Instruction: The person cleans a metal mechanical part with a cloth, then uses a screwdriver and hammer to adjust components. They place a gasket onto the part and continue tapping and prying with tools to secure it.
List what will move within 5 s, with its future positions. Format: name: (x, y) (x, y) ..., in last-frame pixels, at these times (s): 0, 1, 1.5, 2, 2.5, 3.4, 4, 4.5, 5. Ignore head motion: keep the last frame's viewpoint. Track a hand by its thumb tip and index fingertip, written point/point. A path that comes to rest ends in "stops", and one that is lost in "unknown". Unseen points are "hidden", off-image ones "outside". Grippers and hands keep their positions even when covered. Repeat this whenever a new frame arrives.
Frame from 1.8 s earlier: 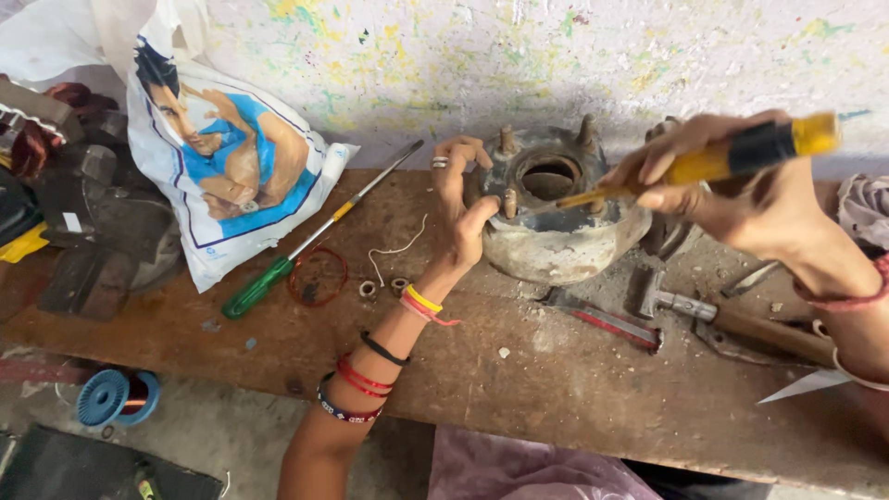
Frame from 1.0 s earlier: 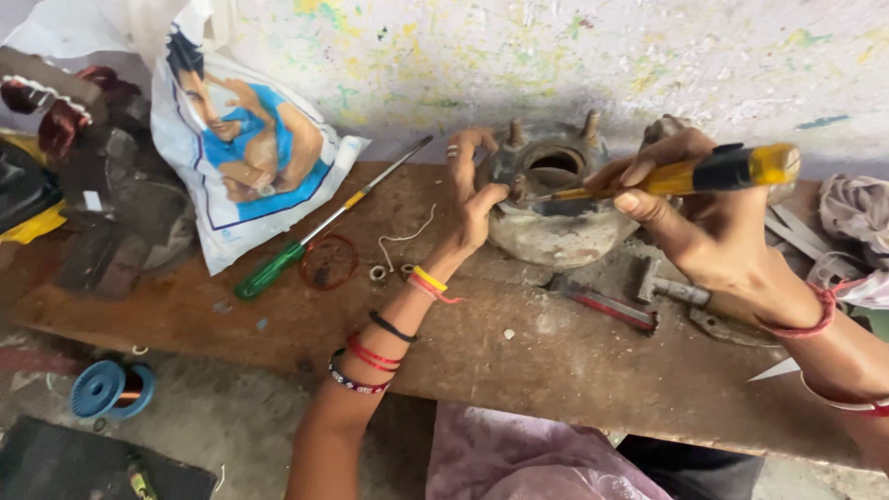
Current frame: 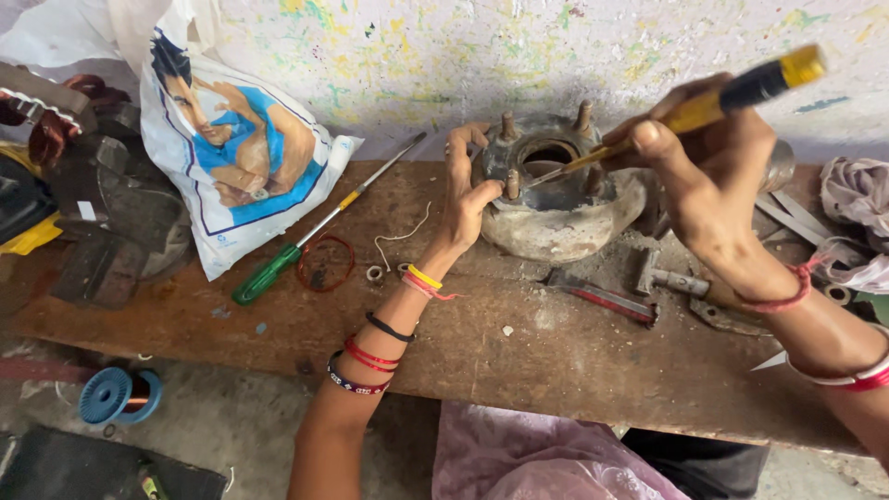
yellow-handled screwdriver with black tape: (683, 118) (580, 77) (601, 70) (596, 73) (595, 75) (586, 58) (571, 75) (570, 67) (715, 65)
left hand: (496, 188)/(485, 145) (499, 187)/(488, 138) (497, 184)/(490, 140) (496, 182)/(491, 141) (495, 183)/(491, 142) (495, 182)/(487, 150) (495, 183)/(492, 147) (494, 184)/(487, 147) (503, 185)/(516, 151)
right hand: (647, 122)/(662, 104) (545, 100)/(564, 84) (572, 100)/(580, 94) (565, 100)/(577, 89) (561, 103)/(576, 91) (553, 84)/(565, 74) (541, 104)/(553, 88) (537, 107)/(548, 86) (682, 79)/(704, 71)

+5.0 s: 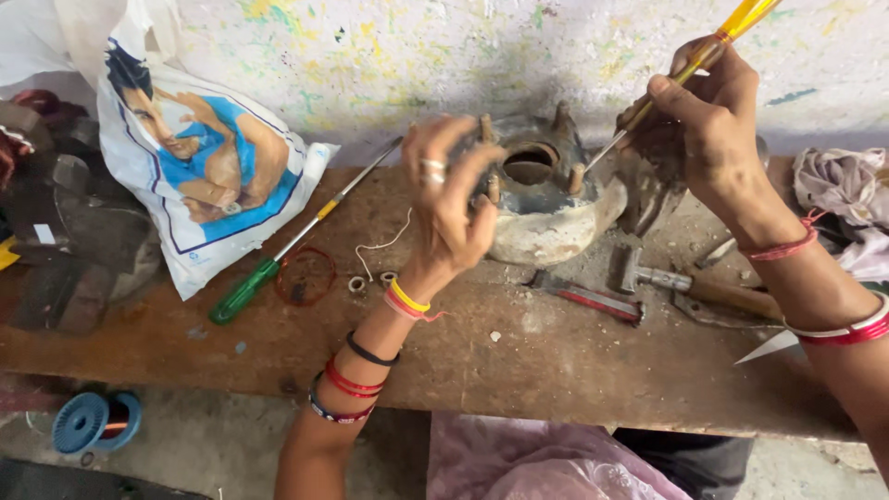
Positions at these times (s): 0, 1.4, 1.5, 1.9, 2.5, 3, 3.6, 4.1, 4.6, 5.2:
yellow-handled screwdriver with black tape: (689, 69) (677, 74) (683, 78) (711, 96) (704, 102) (709, 89) (689, 116) (689, 74) (676, 87) (701, 55)
left hand: (484, 198)/(495, 164) (555, 226)/(557, 200) (550, 226)/(555, 199) (554, 230)/(558, 202) (547, 233)/(559, 206) (546, 234)/(554, 207) (542, 233)/(551, 208) (542, 234)/(555, 201) (551, 239)/(557, 190) (546, 172)/(545, 138)
right hand: (656, 85)/(678, 76) (633, 110)/(658, 88) (635, 105)/(660, 89) (651, 114)/(683, 109) (637, 137)/(664, 125) (649, 115)/(675, 106) (620, 144)/(640, 134) (637, 103)/(660, 88) (621, 119)/(648, 105) (639, 86)/(667, 72)

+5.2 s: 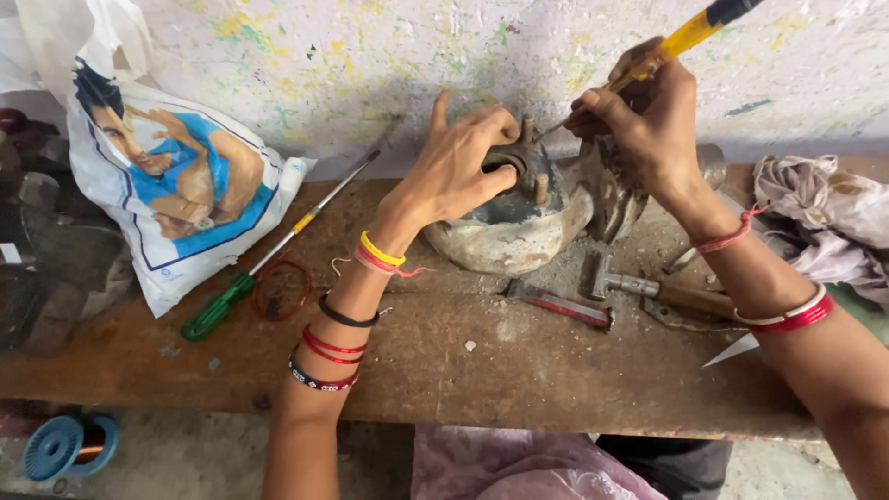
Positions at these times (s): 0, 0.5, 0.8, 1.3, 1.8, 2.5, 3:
yellow-handled screwdriver with black tape: (650, 64) (643, 48) (634, 54) (601, 60) (666, 164) (731, 268) (719, 280)
small metal hex nut: hidden hidden hidden hidden hidden (340, 291) (392, 217)
left hand: (512, 173)/(510, 141) (500, 175)/(503, 140) (492, 185)/(493, 150) (492, 200)/(489, 164) (378, 192)/(371, 185) (336, 312)/(339, 288) (387, 217)/(393, 206)
right hand: (594, 93)/(618, 80) (596, 62)/(616, 55) (592, 66)/(605, 62) (553, 90)/(579, 67) (712, 202)/(718, 187) (787, 280)/(769, 272) (799, 217)/(806, 191)

